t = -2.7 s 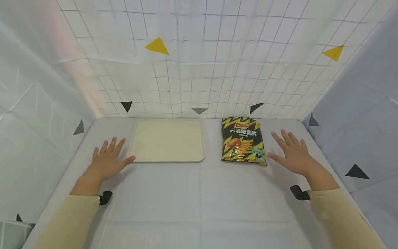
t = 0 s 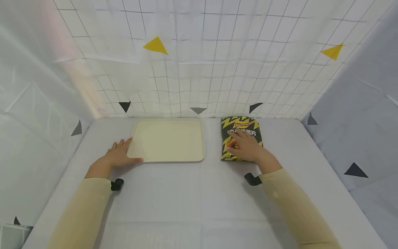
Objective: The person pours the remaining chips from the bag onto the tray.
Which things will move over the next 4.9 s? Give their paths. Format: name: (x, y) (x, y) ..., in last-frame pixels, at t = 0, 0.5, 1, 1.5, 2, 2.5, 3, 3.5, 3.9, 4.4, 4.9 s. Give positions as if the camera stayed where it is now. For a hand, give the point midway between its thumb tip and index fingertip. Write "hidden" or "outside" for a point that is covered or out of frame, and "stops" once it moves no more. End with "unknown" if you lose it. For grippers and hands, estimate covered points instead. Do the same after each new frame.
yellow and black chip bag: (241, 139) (241, 139) (242, 139) (242, 139) (243, 138) (244, 138) (245, 135) (245, 127) (245, 123) (245, 124) (253, 125)
right hand: (232, 140) (225, 143) (223, 145) (223, 145) (227, 147) (232, 146) (234, 143) (236, 137) (238, 136) (242, 137) (254, 135)

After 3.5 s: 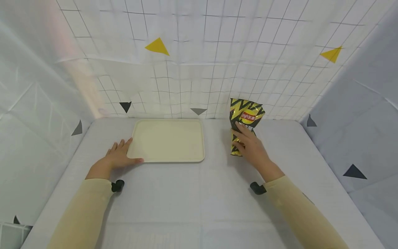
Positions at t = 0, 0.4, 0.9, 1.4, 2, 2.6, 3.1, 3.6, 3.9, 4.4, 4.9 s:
yellow and black chip bag: (245, 127) (245, 124) (245, 125) (253, 126) (258, 128) (257, 124) (254, 121) (252, 120) (252, 120) (248, 122) (244, 123)
right hand: (236, 137) (238, 137) (242, 137) (254, 136) (263, 140) (267, 138) (264, 135) stops

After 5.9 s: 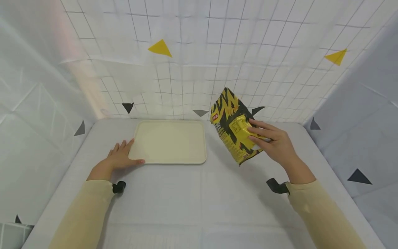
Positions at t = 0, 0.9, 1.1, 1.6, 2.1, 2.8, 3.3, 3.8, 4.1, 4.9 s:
yellow and black chip bag: (235, 127) (218, 127) (215, 127) (207, 129) (201, 135) (201, 137) (202, 137) (202, 135) (202, 135) (201, 132)
right hand: (253, 135) (234, 131) (231, 131) (221, 130) (211, 132) (209, 130) (208, 130) (208, 128) stops

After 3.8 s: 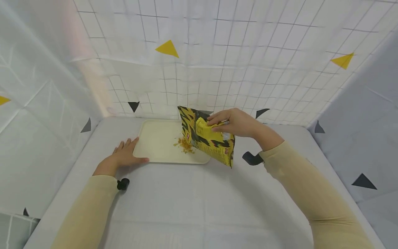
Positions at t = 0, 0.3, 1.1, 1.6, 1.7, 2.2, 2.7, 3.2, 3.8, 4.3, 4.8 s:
yellow and black chip bag: (207, 135) (207, 135) (206, 132) (205, 129) (208, 132) (207, 128) (208, 128) (204, 131) (201, 133) (196, 130) (196, 132)
right hand: (214, 128) (214, 128) (214, 125) (213, 123) (214, 122) (216, 121) (217, 120) (213, 122) (211, 124) (207, 124) (205, 124)

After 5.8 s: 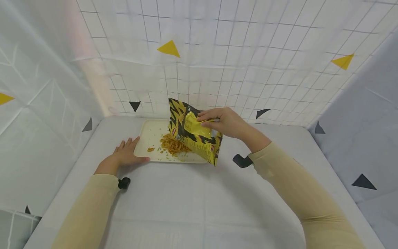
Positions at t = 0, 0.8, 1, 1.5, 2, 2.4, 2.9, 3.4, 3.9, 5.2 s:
yellow and black chip bag: (195, 131) (194, 131) (195, 131) (196, 126) (200, 127) (202, 128) (206, 130) (209, 132) (211, 135) (197, 131)
right hand: (203, 123) (202, 122) (202, 122) (204, 119) (207, 118) (210, 119) (213, 120) (216, 124) (217, 124) (205, 123)

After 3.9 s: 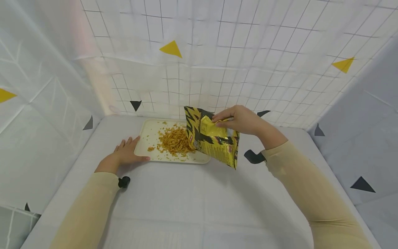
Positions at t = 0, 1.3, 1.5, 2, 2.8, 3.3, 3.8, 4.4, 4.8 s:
yellow and black chip bag: (212, 135) (198, 131) (196, 129) (196, 127) (212, 128) (226, 132) (239, 134) (248, 123) (266, 110)
right hand: (218, 125) (206, 123) (206, 121) (208, 121) (228, 128) (245, 135) (261, 141) (273, 138) (292, 131)

